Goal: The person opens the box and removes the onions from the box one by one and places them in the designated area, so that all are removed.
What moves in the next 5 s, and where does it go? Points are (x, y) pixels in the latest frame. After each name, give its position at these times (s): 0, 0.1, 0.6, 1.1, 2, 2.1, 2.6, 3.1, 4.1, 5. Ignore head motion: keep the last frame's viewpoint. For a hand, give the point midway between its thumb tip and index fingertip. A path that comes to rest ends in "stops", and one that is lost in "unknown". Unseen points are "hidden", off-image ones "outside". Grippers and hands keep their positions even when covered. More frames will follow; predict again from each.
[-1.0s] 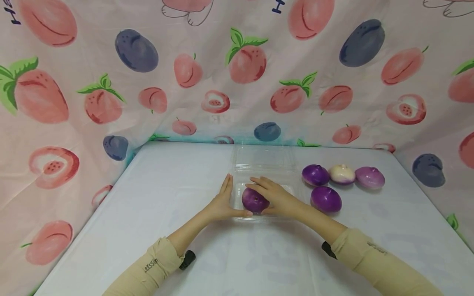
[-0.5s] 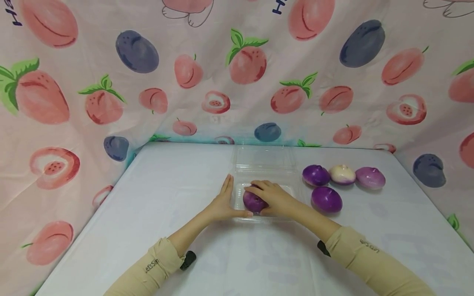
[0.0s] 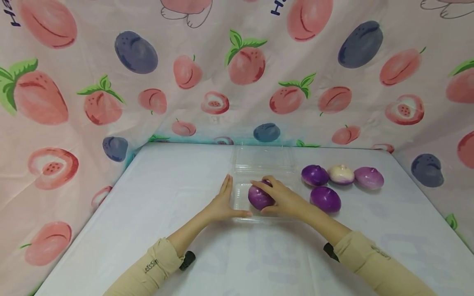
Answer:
cream and purple onion: (261, 196) (262, 195) (270, 193) (276, 188) (291, 182) (293, 180) (299, 180) (315, 181) (332, 188) (351, 184)
right hand: (257, 197) (258, 196) (264, 194) (275, 187) (293, 178) (295, 174) (302, 173) (317, 177) (334, 189) (350, 184)

